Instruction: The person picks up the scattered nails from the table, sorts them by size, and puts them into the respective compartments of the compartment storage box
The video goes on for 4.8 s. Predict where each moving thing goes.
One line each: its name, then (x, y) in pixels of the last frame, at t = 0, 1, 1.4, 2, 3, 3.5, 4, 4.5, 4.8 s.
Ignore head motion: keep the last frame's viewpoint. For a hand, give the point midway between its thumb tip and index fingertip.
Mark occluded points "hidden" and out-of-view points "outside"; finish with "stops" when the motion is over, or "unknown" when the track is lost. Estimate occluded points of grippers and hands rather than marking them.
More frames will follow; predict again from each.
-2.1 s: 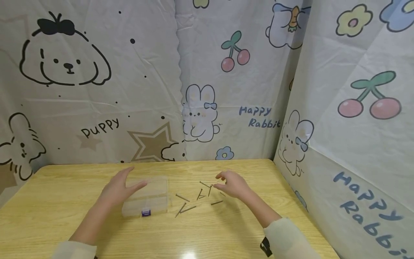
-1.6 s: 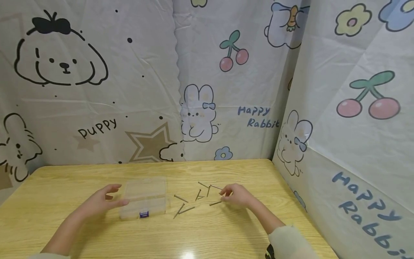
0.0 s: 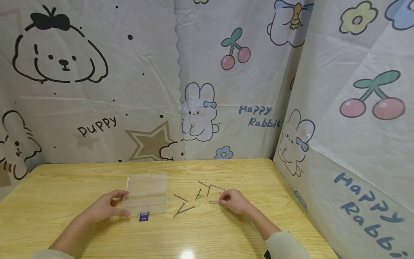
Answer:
long metal nail: (215, 202) (201, 199) (192, 198) (174, 197) (141, 205) (134, 207) (132, 207) (132, 207) (132, 211)
right hand: (219, 200) (205, 197) (198, 196) (181, 196) (151, 204) (143, 206) stops

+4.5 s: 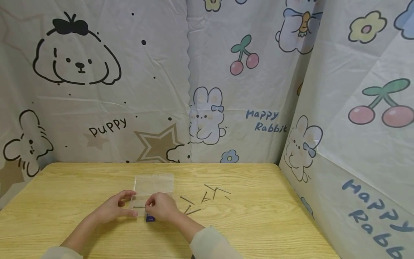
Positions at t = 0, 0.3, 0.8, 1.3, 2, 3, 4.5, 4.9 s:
long metal nail: (215, 194) (215, 194) (215, 194) (215, 194) hidden (215, 194) (214, 198) (211, 208)
right hand: (149, 206) (148, 205) (151, 201) (165, 196) (193, 191) (215, 188) (219, 197) (217, 205)

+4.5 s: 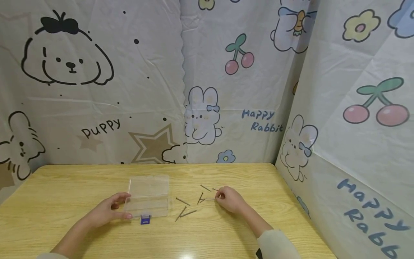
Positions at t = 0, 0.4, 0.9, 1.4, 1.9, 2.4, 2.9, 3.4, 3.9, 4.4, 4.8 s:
long metal nail: (210, 199) (206, 209) (200, 211) (187, 211) (175, 211) (161, 210) (150, 209) (142, 209) (137, 208) stops
right hand: (215, 198) (213, 206) (206, 210) (194, 209) (182, 209) (169, 208) (159, 208) (152, 208) (147, 208) stops

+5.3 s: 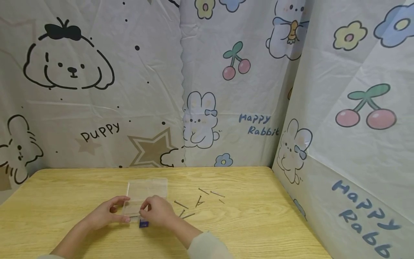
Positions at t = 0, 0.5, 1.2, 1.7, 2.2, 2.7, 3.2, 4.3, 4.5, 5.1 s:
right hand: (143, 209) (154, 208) (180, 209) (194, 211) (193, 212) (193, 213) (196, 213) (202, 200) (203, 196) (200, 196)

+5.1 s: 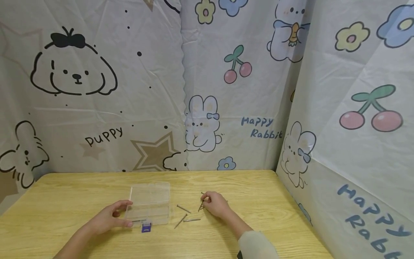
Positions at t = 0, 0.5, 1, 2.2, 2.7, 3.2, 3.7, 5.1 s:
long metal nail: (201, 205) (200, 207) (198, 207) (179, 206) (168, 208) (159, 209) (149, 213) (133, 217)
right hand: (202, 199) (204, 204) (203, 204) (185, 204) (175, 206) (168, 208) (158, 211) (143, 215)

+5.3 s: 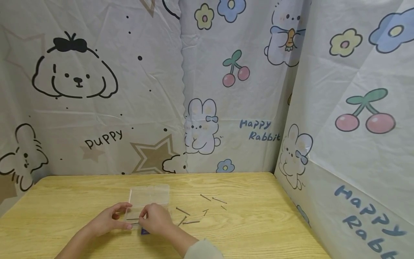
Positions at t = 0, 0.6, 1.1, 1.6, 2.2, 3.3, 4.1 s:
right hand: (143, 217) (144, 217) (142, 216) (145, 213) (157, 209) (187, 200) (208, 198)

